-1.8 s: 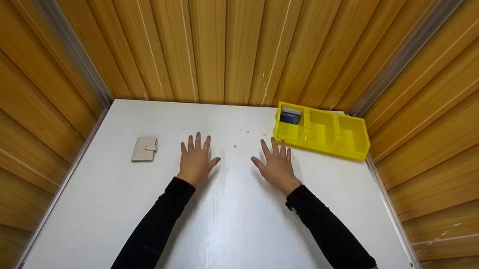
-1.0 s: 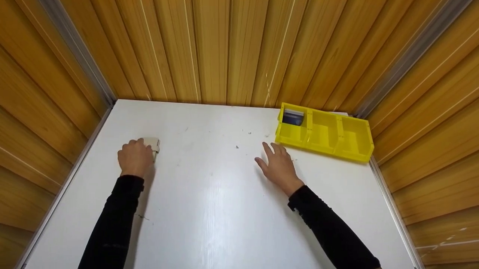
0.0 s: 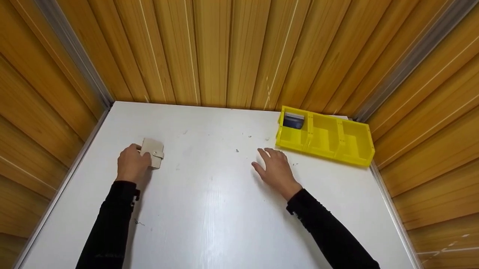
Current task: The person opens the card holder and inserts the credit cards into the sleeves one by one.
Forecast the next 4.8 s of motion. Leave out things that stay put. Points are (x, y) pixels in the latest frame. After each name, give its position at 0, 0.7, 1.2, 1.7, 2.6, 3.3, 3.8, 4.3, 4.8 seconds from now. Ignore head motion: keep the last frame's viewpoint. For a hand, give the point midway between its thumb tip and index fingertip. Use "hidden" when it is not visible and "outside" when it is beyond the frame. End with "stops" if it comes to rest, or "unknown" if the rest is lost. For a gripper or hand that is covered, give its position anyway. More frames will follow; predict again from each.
beige card holder: (152, 153) (189, 149) (224, 150) (241, 156) (242, 161) (239, 164) (236, 161) (237, 161) (240, 163)
left hand: (147, 154) (186, 150) (221, 151) (239, 159) (241, 167) (237, 167) stops
right hand: (260, 158) (260, 163) (249, 164) (247, 165) (252, 171) (253, 170) (260, 167) (264, 166) (257, 163)

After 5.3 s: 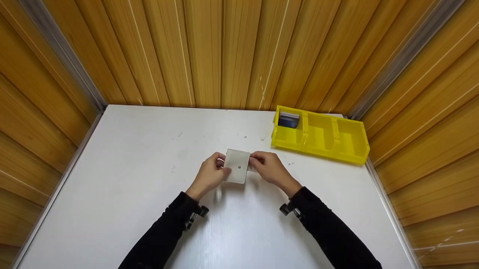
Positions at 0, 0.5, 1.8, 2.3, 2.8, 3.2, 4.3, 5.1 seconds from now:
beige card holder: (237, 166) (236, 169) (242, 174) (244, 176) (242, 177) stops
left hand: (233, 168) (232, 170) (235, 167) (230, 164) (229, 166) (227, 165) (229, 178) (230, 176)
right hand: (252, 162) (251, 166) (254, 169) (261, 169) (259, 167) (261, 165) (262, 170) (257, 171)

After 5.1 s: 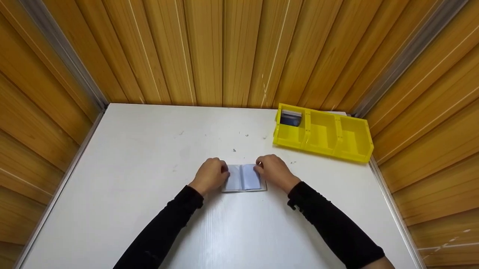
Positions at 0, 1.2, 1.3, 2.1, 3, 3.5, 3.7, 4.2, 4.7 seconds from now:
right hand: (259, 170) (259, 171) (258, 171) (258, 168) (250, 166) (246, 169) (243, 171) (239, 180) (251, 166)

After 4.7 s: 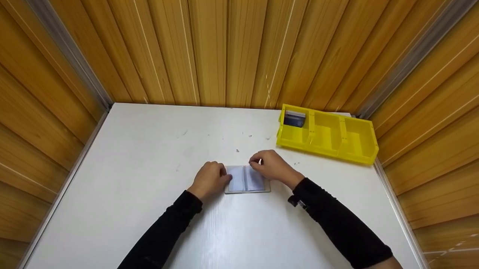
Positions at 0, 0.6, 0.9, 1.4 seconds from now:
right hand: (254, 167) (279, 144) (291, 132) (299, 125)

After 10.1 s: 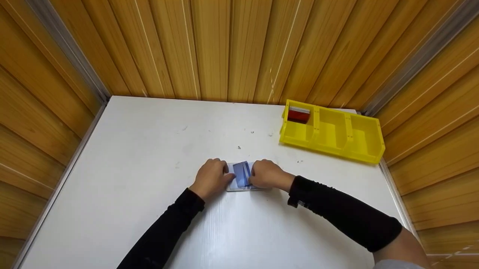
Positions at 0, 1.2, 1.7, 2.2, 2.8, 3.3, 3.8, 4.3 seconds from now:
right hand: (259, 184) (257, 183) (256, 184) (253, 184) (252, 185) (252, 185) (254, 181) (262, 164)

